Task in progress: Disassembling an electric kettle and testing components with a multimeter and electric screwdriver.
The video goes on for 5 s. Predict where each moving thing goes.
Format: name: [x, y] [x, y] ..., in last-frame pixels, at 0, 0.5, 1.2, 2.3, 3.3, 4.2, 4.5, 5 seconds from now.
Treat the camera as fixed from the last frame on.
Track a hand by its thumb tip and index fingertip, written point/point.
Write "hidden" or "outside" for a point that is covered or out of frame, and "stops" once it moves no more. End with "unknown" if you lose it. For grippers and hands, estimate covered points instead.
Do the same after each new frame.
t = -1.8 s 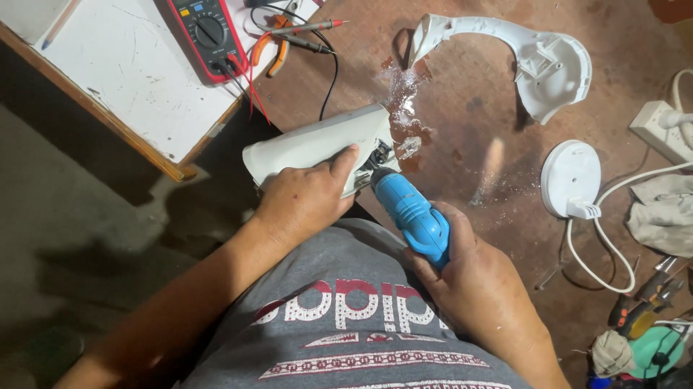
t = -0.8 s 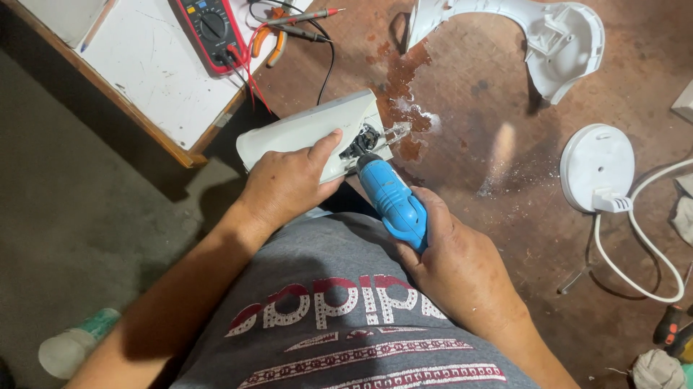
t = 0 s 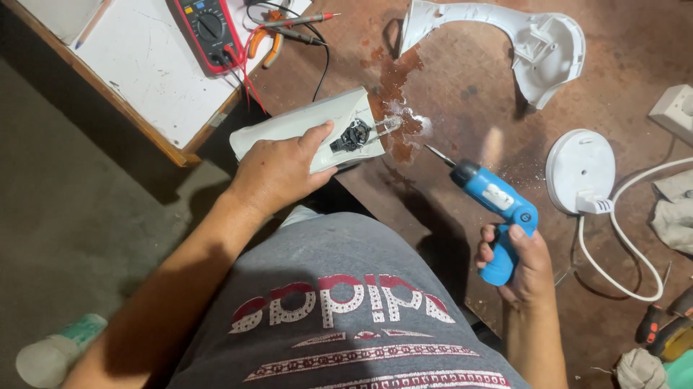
white kettle body: [307, 134] [307, 133] [308, 127] [294, 119] [294, 119] [305, 117] [307, 112] [314, 104]
blue electric screwdriver: [498, 203] [512, 200] stops
black kettle switch assembly: [353, 136] [348, 134] [352, 130] [353, 137] [366, 134] [420, 124] [429, 134] [456, 121]
left hand: [329, 167]/[328, 125] [322, 167]/[315, 122] [326, 172]/[323, 124] [323, 157]/[326, 116] [321, 153]/[323, 118] [319, 151]/[323, 107] [316, 145]/[321, 99] [330, 131]/[332, 86]
right hand: [510, 227]/[498, 210] [514, 211]/[506, 214] [459, 127]/[464, 127] [370, 146]/[375, 143] [395, 136]/[400, 135] [427, 130]/[424, 131] [438, 144]/[430, 143] [477, 159]/[465, 155]

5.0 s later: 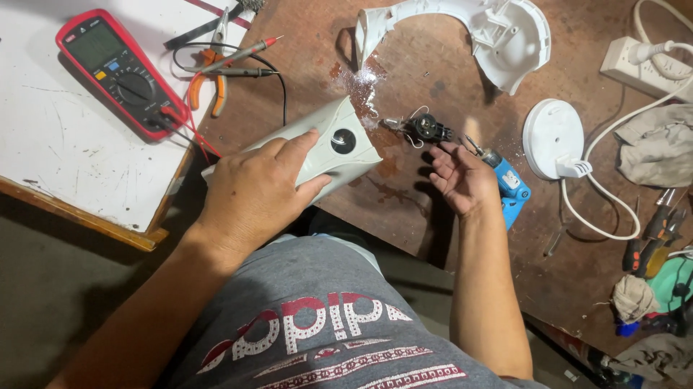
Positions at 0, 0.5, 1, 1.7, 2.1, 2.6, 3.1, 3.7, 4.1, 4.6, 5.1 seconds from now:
white kettle body: [298, 153] [300, 170] [304, 167] [318, 170] [320, 166] [336, 160] [332, 167] [309, 137] [310, 123] [332, 108] [373, 54]
coiled metal heating element: hidden hidden hidden hidden hidden [218, 256] [244, 274] [282, 244] [311, 232] [333, 253] [333, 253]
left hand: [322, 177]/[313, 130] [296, 214]/[273, 159] [252, 222]/[249, 208] [279, 194]/[273, 175] [274, 198]/[264, 175] [217, 270]/[195, 237] [256, 291]/[223, 263] [301, 258]/[267, 240] [329, 248]/[302, 228] [341, 210]/[333, 196] [227, 219]/[202, 209]
right hand: [459, 148]/[445, 146] [352, 190]/[365, 151] [363, 176]/[377, 160] [373, 174]/[386, 166] [373, 172]/[387, 165] [377, 180]/[386, 160] [376, 197]/[386, 175] [379, 139]/[381, 142] [386, 145]/[373, 128] [363, 241]/[362, 208] [381, 201]/[376, 186]

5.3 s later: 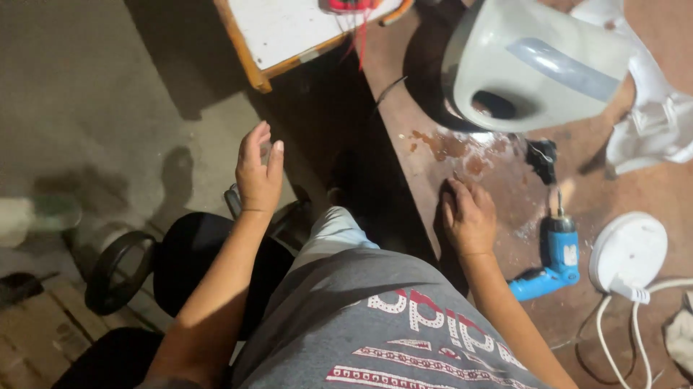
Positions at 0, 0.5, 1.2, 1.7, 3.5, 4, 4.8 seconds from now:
coiled metal heating element: [378, 202] [378, 202] [378, 202] [378, 202] [378, 202] [349, 84] [329, 4]
left hand: [277, 144]/[262, 124] [202, 251]/[194, 248] [38, 100]/[49, 100] [71, 123]/[82, 129] unknown
right hand: [446, 194]/[450, 179] [460, 197]/[467, 181] [189, 95]/[208, 107] [184, 47]/[203, 52] [295, 41]/[302, 49] [305, 6]/[315, 10] [321, 17]/[327, 22]

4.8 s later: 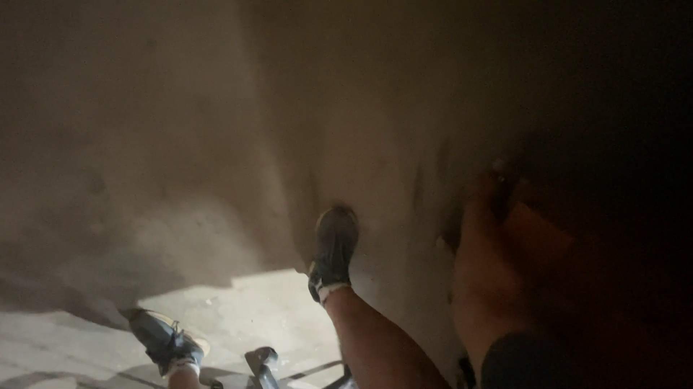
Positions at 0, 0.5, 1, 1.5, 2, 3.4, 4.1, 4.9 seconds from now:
coiled metal heating element: [501, 168] [437, 197] outside hidden outside outside outside outside
left hand: [171, 321]/[145, 320] [178, 366]/[108, 349] unknown
right hand: [480, 185]/[480, 186] [395, 204]/[400, 203] outside outside outside outside outside outside

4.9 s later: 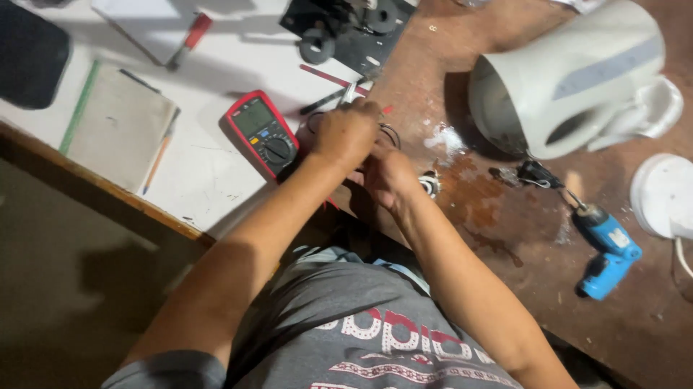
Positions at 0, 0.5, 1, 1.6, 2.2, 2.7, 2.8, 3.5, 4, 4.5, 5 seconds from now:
coiled metal heating element: [429, 185] [429, 185] [429, 185] [429, 185] [428, 194] [417, 210] [417, 210] [408, 222] [401, 225] stops
red multimeter probe: [370, 139] [370, 147] [338, 165] [340, 217] [415, 169] [393, 200] [387, 196] [355, 196] [349, 197] [353, 203] [359, 196]
black multimeter probe: [380, 153] [388, 161] [377, 139] [408, 213] [453, 198] [441, 204] [441, 205] [433, 231] [427, 229] [424, 226] [426, 222]
left hand: [375, 125]/[370, 119] [378, 160]/[368, 147] [354, 163]/[349, 156] [364, 216]/[356, 223] [419, 196]/[409, 178] [400, 209]/[396, 203] [384, 203]/[387, 190] [390, 190]/[394, 199] [387, 217]/[389, 211] [392, 204]/[392, 209] [396, 194]/[395, 204]
right hand: [364, 140]/[357, 134] [378, 163]/[370, 165] [394, 137]/[376, 136] [392, 221]/[391, 218] [441, 199]/[438, 198] [417, 207]/[425, 192] [416, 209]/[425, 193] [407, 236]/[417, 224] [401, 234]/[411, 220] [401, 231]/[411, 219] [399, 227]/[409, 216]

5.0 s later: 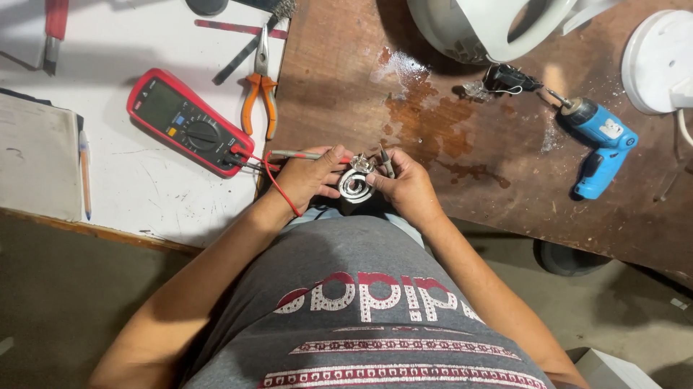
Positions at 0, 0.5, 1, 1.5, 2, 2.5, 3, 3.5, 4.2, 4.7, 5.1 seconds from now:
right hand: [362, 177]/[369, 162] [390, 164]/[382, 157] [383, 171]/[382, 160] [377, 171]/[377, 161] [381, 172]/[383, 161] stops

